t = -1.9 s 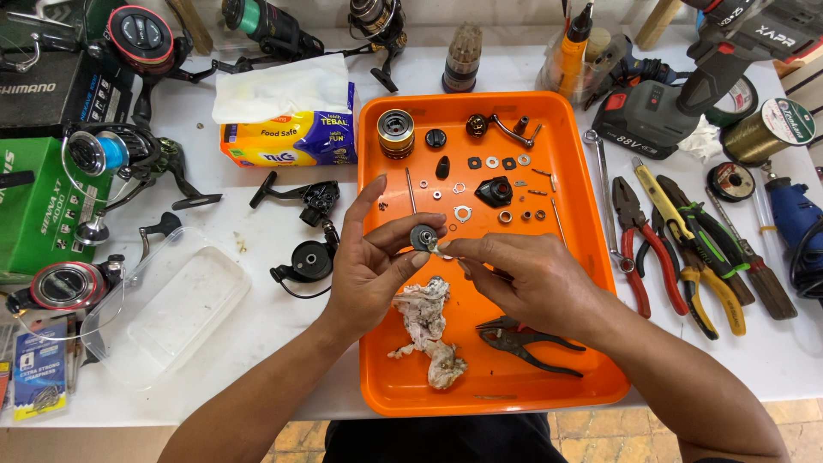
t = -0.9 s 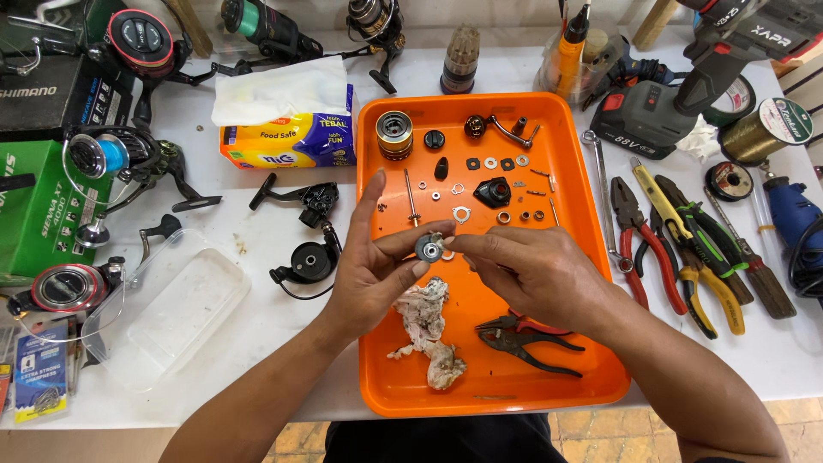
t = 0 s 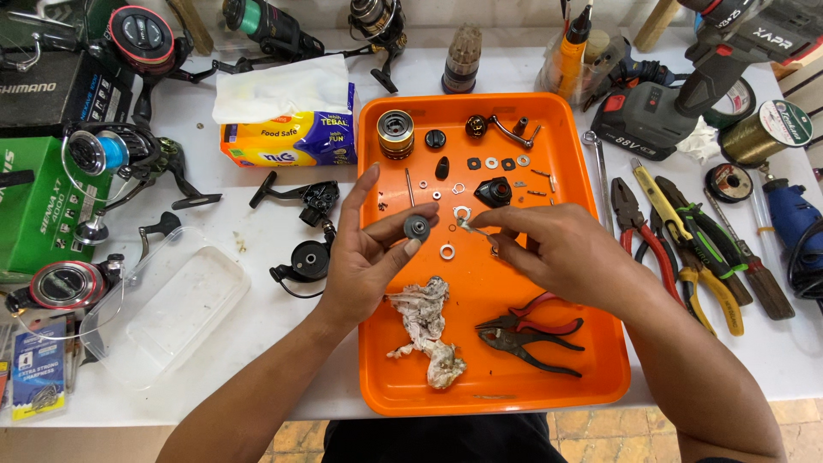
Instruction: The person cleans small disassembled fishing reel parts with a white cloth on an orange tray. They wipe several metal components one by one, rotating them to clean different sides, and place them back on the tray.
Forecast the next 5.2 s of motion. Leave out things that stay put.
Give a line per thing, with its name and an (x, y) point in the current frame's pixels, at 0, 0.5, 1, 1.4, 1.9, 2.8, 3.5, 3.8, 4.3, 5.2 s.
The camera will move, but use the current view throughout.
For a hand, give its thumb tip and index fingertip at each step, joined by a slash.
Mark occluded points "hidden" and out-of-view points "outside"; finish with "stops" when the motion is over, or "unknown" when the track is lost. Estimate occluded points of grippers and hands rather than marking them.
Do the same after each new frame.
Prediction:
dark round reel drive gear: (417, 228) (418, 231) (425, 237) (431, 244) (441, 254) stops
thin red-handled screwdriver: (482, 233) (479, 268) (481, 285) (470, 302) (509, 301) stops
tiny dirty tissue wad: (463, 223) (458, 266) (456, 283) stops
small metal ball bearing: (419, 228) (422, 231) (429, 239) (434, 245) (450, 251) (478, 248) (516, 251) (491, 247) (478, 236) (470, 236)
left hand: (416, 246)/(369, 168) (421, 249)/(385, 178) (429, 258)/(400, 184) (435, 265)/(408, 189) (443, 273)/(426, 208) (437, 273)/(416, 210) (433, 271)/(407, 201) (435, 275)/(415, 208) (431, 268)/(414, 206) (430, 264)/(410, 194)
right hand: (498, 238)/(474, 225) (490, 268)/(472, 260) (498, 283)/(481, 276) (480, 301)/(475, 302) (459, 264)/(451, 246) (479, 257)/(476, 242) (523, 253)/(504, 242) (500, 248)/(486, 241) (480, 239)/(474, 233) (476, 238)/(464, 233)

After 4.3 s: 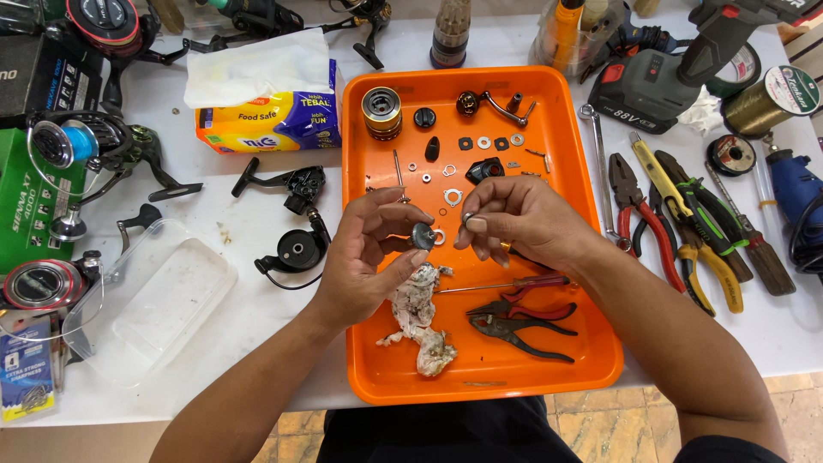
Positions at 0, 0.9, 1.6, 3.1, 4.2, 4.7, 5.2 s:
small metal ball bearing: (468, 220) (461, 221) (496, 201) (508, 227) stops
left hand: (420, 256)/(399, 191) (418, 251)/(395, 179) stops
right hand: (471, 224)/(465, 217) (466, 223)/(454, 218) (503, 219)/(494, 220) (521, 218)/(514, 221) (527, 231)/(534, 234) (531, 232)/(525, 237) (527, 233)/(515, 235)

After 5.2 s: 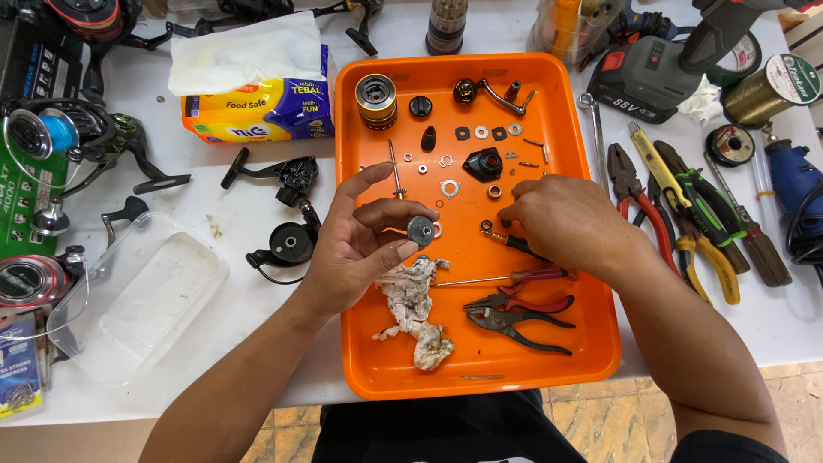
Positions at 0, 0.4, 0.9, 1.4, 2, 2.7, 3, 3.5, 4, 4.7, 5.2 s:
dark round reel drive gear: (420, 231) (420, 226) (411, 226) (405, 218) (410, 225) (418, 232) (420, 235) (412, 229) (421, 236) stops
crumpled stained white cloth: (408, 288) (408, 288) (396, 299) (434, 249) (408, 224) (421, 231) (441, 247) (429, 245) (438, 256) (432, 262) (444, 253)
left hand: (412, 248)/(387, 167) (414, 244)/(386, 162) (406, 243)/(380, 160) (401, 238)/(371, 158) (412, 239)/(387, 167) (420, 246)/(408, 192) (418, 250)/(416, 222) (418, 242)/(398, 189) (419, 252)/(422, 228) (420, 255)/(417, 226) (427, 256)/(437, 246)
right hand: (526, 226)/(513, 227) (424, 312)/(413, 274) (410, 293)/(410, 290) (452, 254)/(447, 232) (436, 226)/(423, 225) (438, 230)/(436, 236) (444, 236)/(439, 225) (440, 233)/(428, 222) (440, 243)/(435, 239) (439, 245)/(430, 237) (438, 246)/(436, 243)

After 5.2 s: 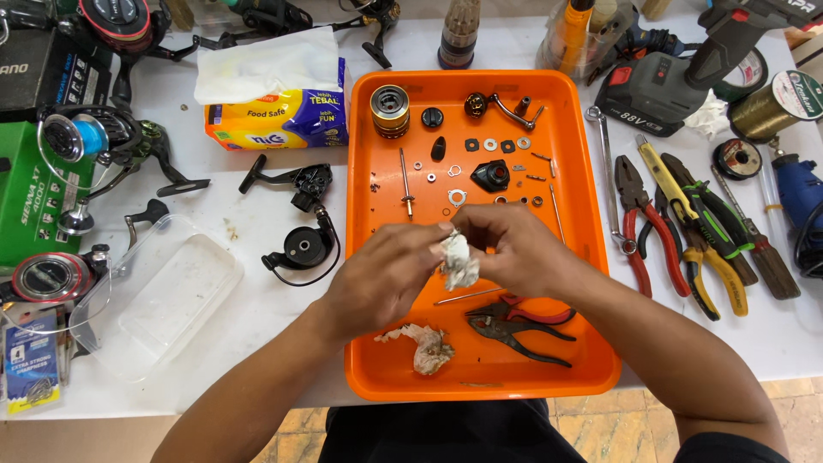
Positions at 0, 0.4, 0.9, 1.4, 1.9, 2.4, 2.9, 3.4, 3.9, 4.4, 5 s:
dark round reel drive gear: (433, 241) (434, 239) (435, 244) (414, 219) (432, 243) (429, 243) (437, 238) (430, 237) (428, 231) (428, 228) (431, 238)
crumpled stained white cloth: (457, 258) (442, 266) (454, 263) (471, 212) (455, 218) (442, 236) (450, 226) (446, 225) (447, 231) (446, 227) (448, 238)
left hand: (439, 261)/(450, 250) (431, 247)/(439, 222) (438, 256)/(443, 228) (417, 238)/(412, 199) (439, 259)/(438, 228) (436, 253)/(434, 215) (448, 263)/(426, 203) (437, 251)/(433, 219) (434, 247)/(430, 206) (431, 243)/(420, 206) (434, 244)/(436, 218)
right hand: (450, 251)/(448, 249) (449, 241)/(445, 241) (456, 246)/(450, 244) (472, 201)/(465, 192) (469, 212)/(470, 187) (447, 246)/(440, 225) (447, 231)/(443, 217) (450, 227)/(444, 216) (451, 223)/(439, 222) (460, 224)/(446, 205) (454, 231)/(445, 220)

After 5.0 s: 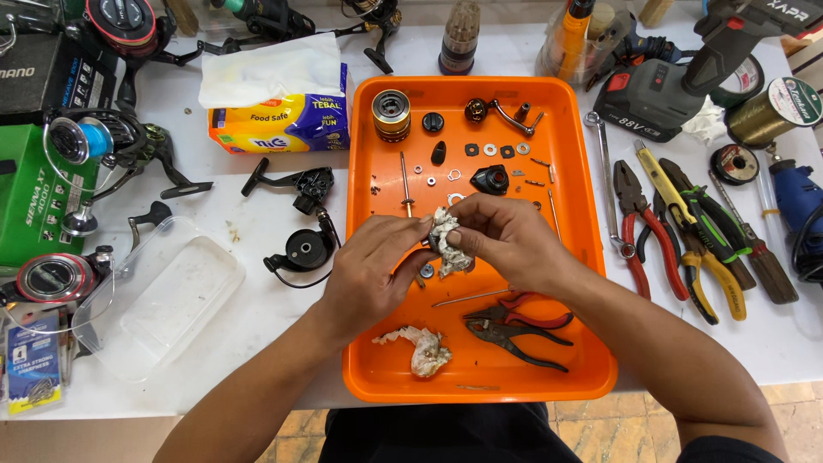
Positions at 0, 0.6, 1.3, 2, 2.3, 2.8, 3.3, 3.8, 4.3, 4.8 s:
dark round reel drive gear: (431, 240) (432, 239) (421, 223) (427, 240) (428, 239) (425, 227) (426, 235) (426, 233) (426, 227) (428, 234)
crumpled stained white cloth: (447, 240) (448, 245) (456, 218) (443, 240) (443, 239) (443, 219) (438, 228) (442, 230) (458, 208) (441, 231)
left hand: (433, 246)/(435, 220) (436, 255)/(430, 222) (425, 238)/(417, 202) (437, 251)/(437, 225) (436, 248)/(436, 219) (433, 243)/(425, 208) (434, 247)/(435, 225) (434, 247)/(431, 218) (431, 243)/(428, 210) (433, 249)/(434, 222)
right hand: (454, 234)/(445, 223) (451, 241)/(449, 231) (457, 215)/(455, 192) (449, 241)/(440, 229) (450, 236)/(441, 221) (446, 236)/(447, 204) (447, 236)/(429, 228) (446, 237)/(438, 218) (461, 217)/(462, 189) (453, 235)/(441, 237)

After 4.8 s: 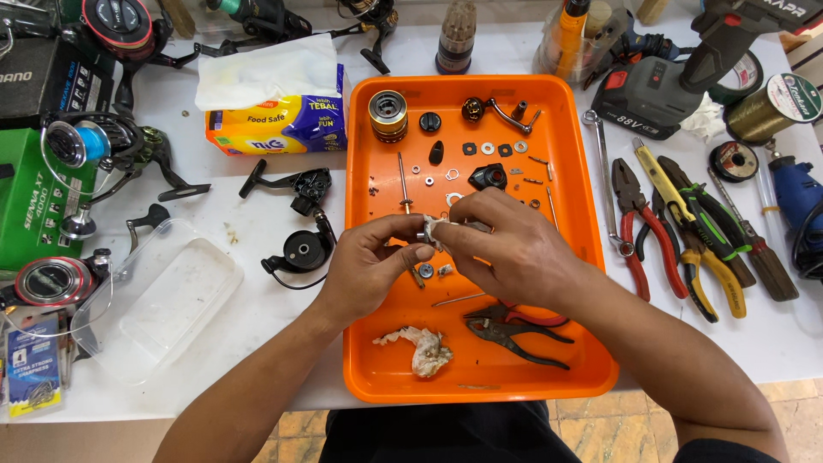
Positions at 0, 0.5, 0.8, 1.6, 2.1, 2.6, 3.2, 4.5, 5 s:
crumpled stained white cloth: (437, 231) (447, 236) (438, 229) (457, 248) (455, 244) (438, 237) (449, 242) (440, 237) (451, 249)
right hand: (449, 235)/(438, 237) (453, 243)/(448, 253) (449, 238)/(438, 243) (447, 246)/(436, 241) (447, 248)/(437, 235) (449, 243)/(440, 250) (447, 242)/(443, 239) (450, 246)/(441, 248) (446, 248)/(439, 239)

